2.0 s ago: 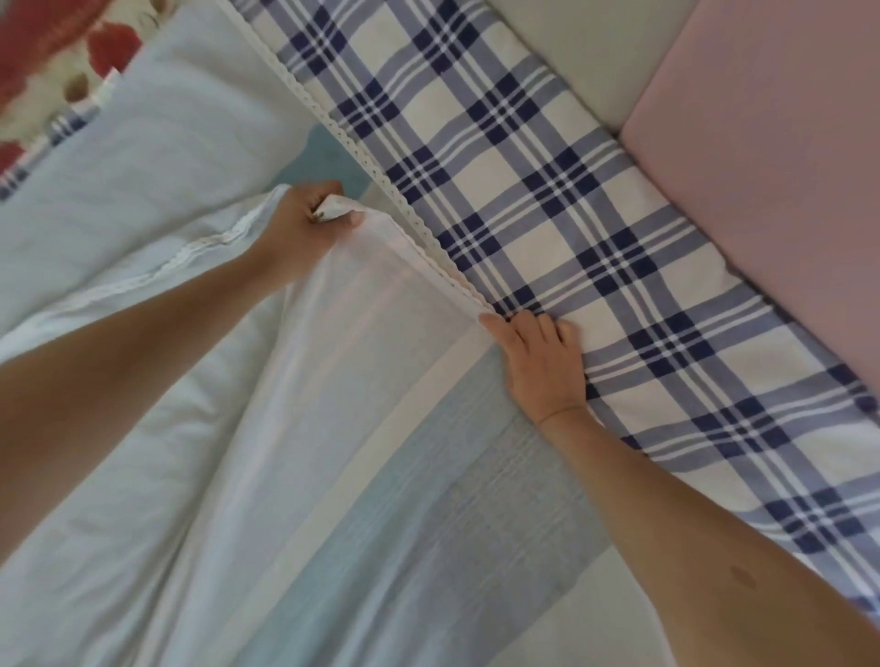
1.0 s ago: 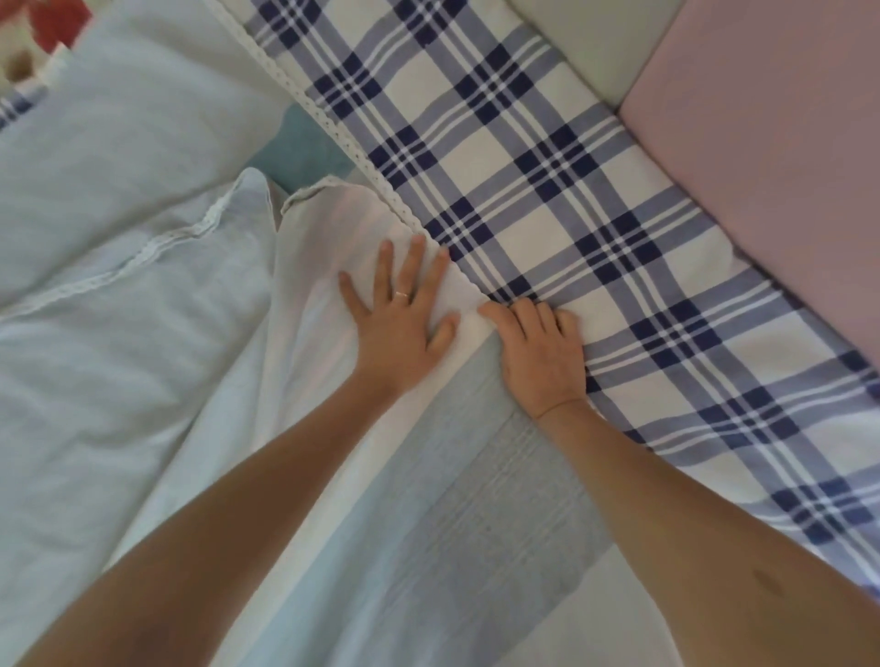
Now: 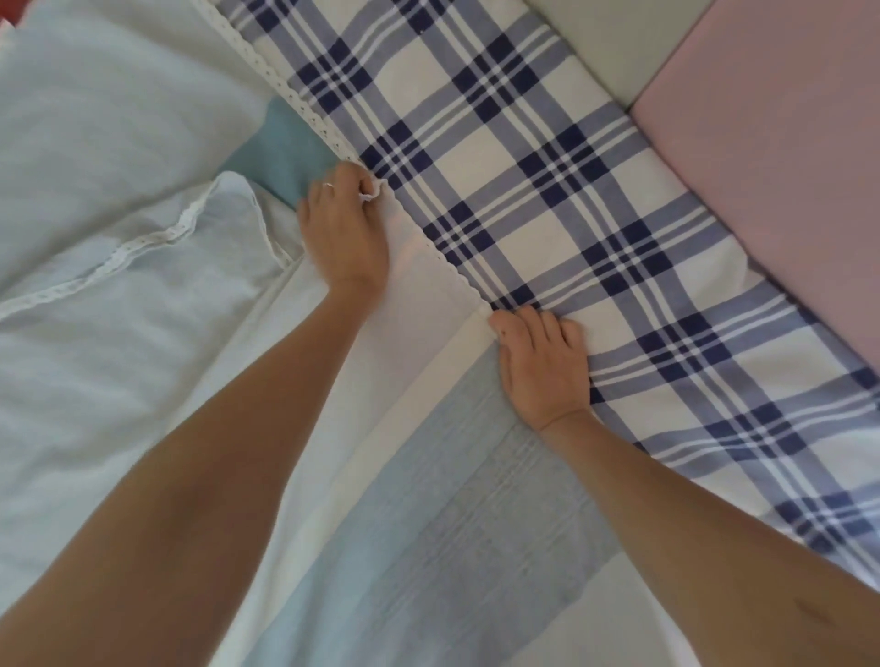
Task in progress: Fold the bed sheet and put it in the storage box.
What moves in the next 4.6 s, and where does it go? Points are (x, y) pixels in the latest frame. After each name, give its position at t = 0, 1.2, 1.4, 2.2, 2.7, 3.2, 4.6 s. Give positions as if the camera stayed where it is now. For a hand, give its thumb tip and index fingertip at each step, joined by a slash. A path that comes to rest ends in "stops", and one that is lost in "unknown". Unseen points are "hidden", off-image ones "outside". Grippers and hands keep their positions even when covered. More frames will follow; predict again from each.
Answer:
light blue striped bed sheet: (344, 454) (358, 501) (350, 488) (367, 460) (349, 418) (178, 523) (78, 395)
left hand: (352, 194)/(362, 192) (357, 168)/(349, 166) (354, 168)/(346, 167) (352, 170)/(347, 169) (365, 185)/(348, 159) (254, 552)/(167, 560) (26, 346)/outside
right hand: (508, 334)/(498, 315) (642, 552)/(667, 537) (657, 521)/(670, 535) (459, 326)/(457, 271) (477, 260)/(487, 199) (362, 404)/(340, 344) (104, 238)/(77, 188)

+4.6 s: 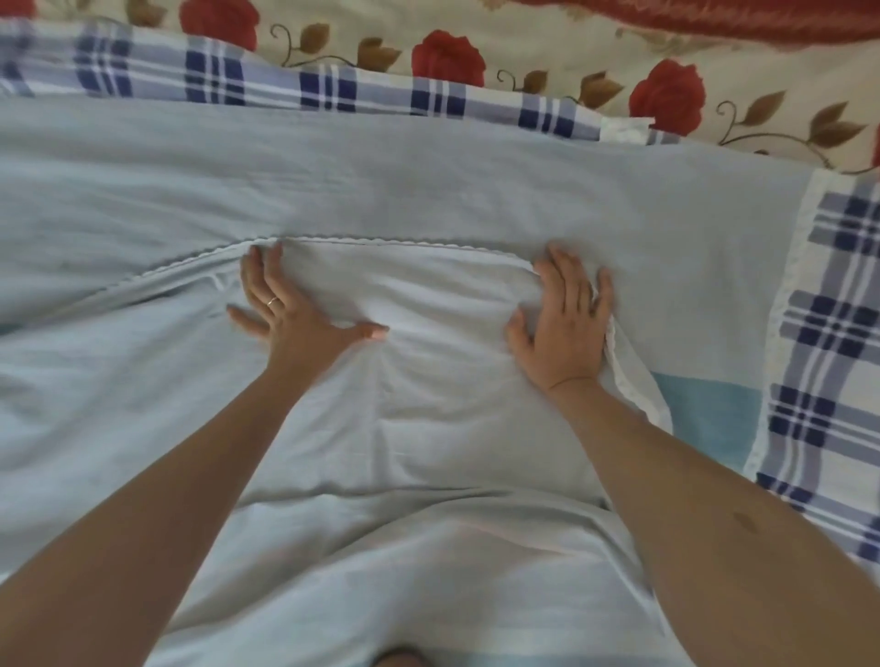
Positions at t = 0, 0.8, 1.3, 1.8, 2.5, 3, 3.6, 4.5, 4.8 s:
light blue striped bed sheet: (399, 413) (376, 429) (447, 371) (464, 363) (461, 347) (450, 346) (413, 365) (484, 515) (483, 508)
left hand: (389, 328)/(271, 245) (293, 234)/(288, 229) (356, 112)/(356, 117) (370, 136)/(354, 131) (373, 139)/(356, 133) (385, 148)/(359, 137) (403, 140)/(357, 123) (521, 476)/(484, 370) (523, 472)/(487, 371)
right hand: (521, 310)/(544, 262) (581, 311)/(587, 309) (711, 191)/(710, 185) (653, 203)/(681, 202) (658, 220)/(696, 180) (691, 190)/(726, 168) (556, 340)/(595, 292) (722, 529)/(709, 560) (739, 541)/(726, 536)

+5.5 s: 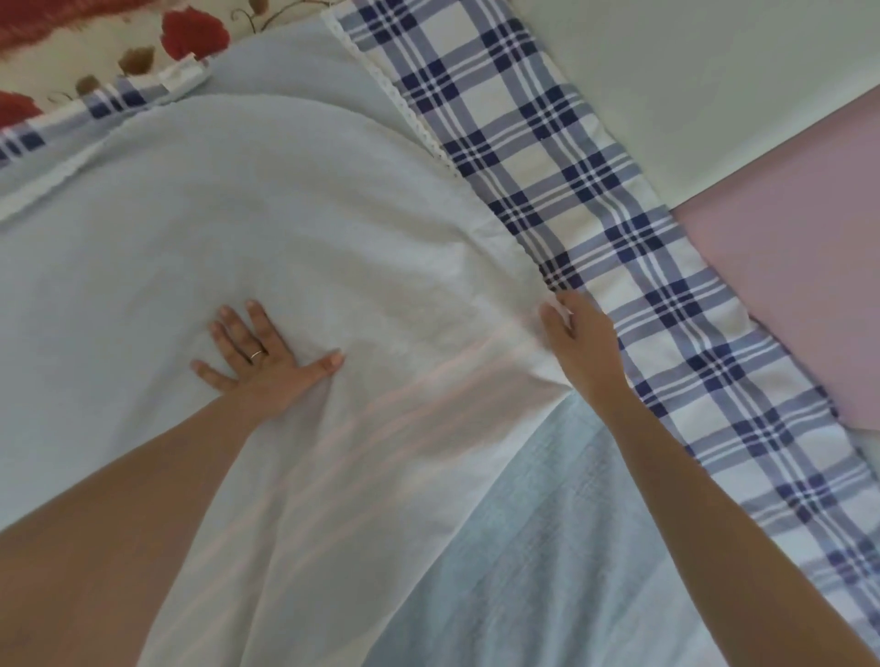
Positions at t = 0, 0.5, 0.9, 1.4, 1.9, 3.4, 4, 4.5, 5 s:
light blue striped bed sheet: (357, 399) (340, 396) (302, 415) (171, 345) (137, 390) (313, 416) (317, 413) (347, 469) (315, 511)
left hand: (347, 352)/(251, 304) (346, 353)/(250, 303) (344, 355)/(248, 303) (341, 356)/(241, 303) (341, 358)/(245, 305) (343, 356)/(249, 303) (344, 355)/(248, 301) (345, 357)/(248, 305) (444, 516)/(413, 457)
right hand: (545, 305)/(548, 314) (427, 181)/(429, 146) (367, 123)/(365, 128) (185, 199)/(168, 117) (114, 157)/(104, 67) (488, 207)/(509, 242) (496, 219)/(531, 198) (524, 492)/(554, 450) (531, 502)/(555, 453)

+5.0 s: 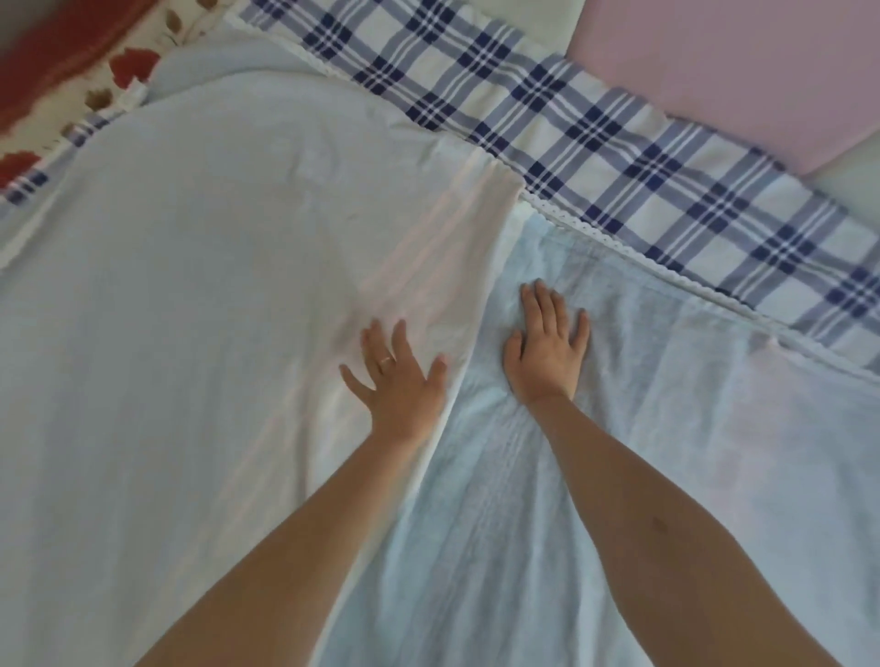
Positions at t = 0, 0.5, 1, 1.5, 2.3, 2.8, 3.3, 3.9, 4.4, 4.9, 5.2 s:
light blue striped bed sheet: (330, 385) (513, 473) (544, 495) (555, 501) (610, 497) (588, 494) (648, 469) (673, 472) (656, 455) (658, 477) (653, 509)
left hand: (439, 356)/(399, 318) (688, 598)/(643, 555) (695, 545)/(683, 549) (742, 572)/(731, 582) (725, 571)/(717, 579) (778, 615)/(775, 625) (734, 541)/(718, 482) (730, 538)/(711, 477) stops
right hand: (520, 334)/(529, 288) (756, 462)/(824, 428) outside outside (856, 421)/(861, 383) outside outside outside outside outside outside

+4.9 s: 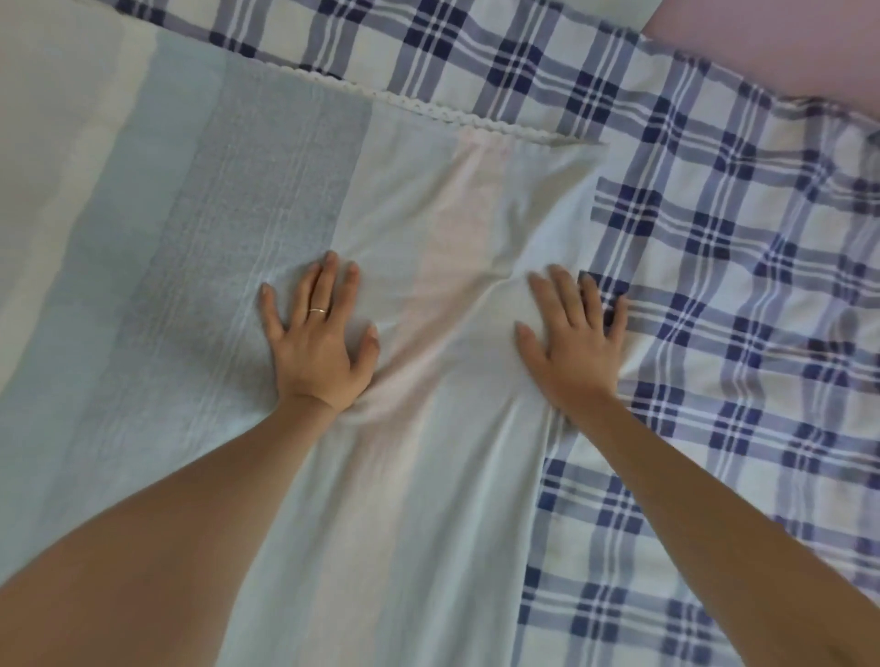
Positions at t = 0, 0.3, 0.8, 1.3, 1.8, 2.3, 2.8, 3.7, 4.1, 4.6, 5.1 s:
light blue striped bed sheet: (247, 289) (244, 324) (218, 403) (224, 468) (193, 509) (177, 427) (236, 399) (231, 422) (222, 442) (186, 661) outside
left hand: (367, 329)/(348, 272) (364, 327)/(348, 273) (434, 561)/(394, 506) (485, 645)/(466, 581) outside (420, 604)/(248, 562) (428, 600)/(263, 554) (432, 616)/(258, 554) (428, 628)/(256, 562) outside outside
right hand: (518, 321)/(530, 271) (527, 322)/(539, 272) (527, 325)/(538, 273) (563, 474)/(572, 418) (506, 486)/(526, 425) (353, 477)/(319, 423) (413, 416)/(390, 357) (433, 534)/(420, 468) (459, 587)/(454, 519) (433, 666)/(438, 595) outside

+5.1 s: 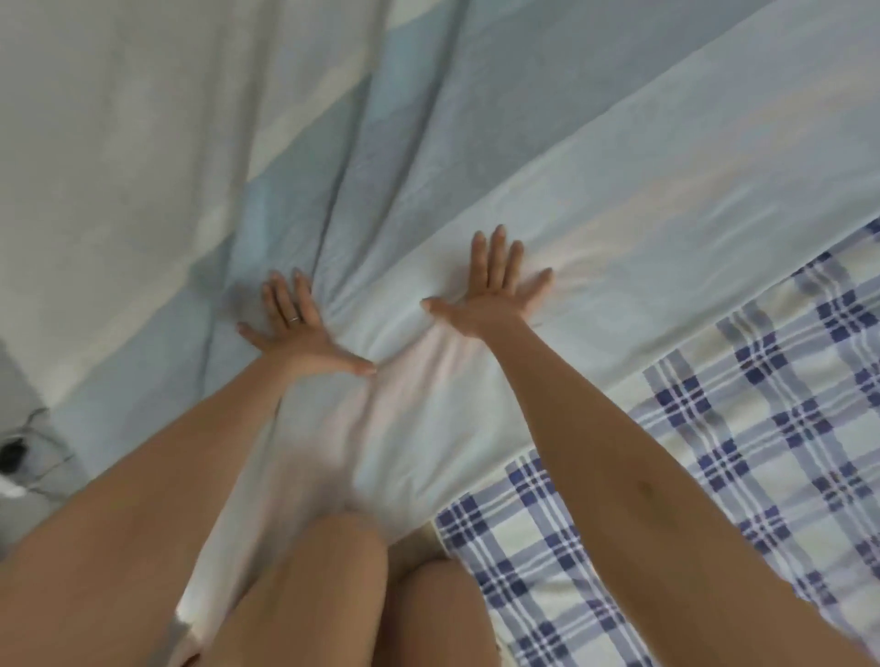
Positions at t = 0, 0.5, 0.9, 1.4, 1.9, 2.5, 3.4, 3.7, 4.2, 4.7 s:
light blue striped bed sheet: (371, 220) (371, 220) (371, 220) (371, 220) (350, 200) (308, 184) (204, 108) (122, 2) outside outside
left hand: (379, 373)/(289, 271) (367, 384)/(290, 270) (357, 384)/(276, 270) (219, 377)/(234, 313) (81, 347)/(50, 273) outside/(35, 248) outside outside outside outside
right hand: (426, 296)/(481, 234) (423, 299)/(484, 235) (405, 327)/(464, 308) (398, 340)/(448, 334) (53, 295)/(146, 242) (23, 266)/(128, 229) outside outside outside outside

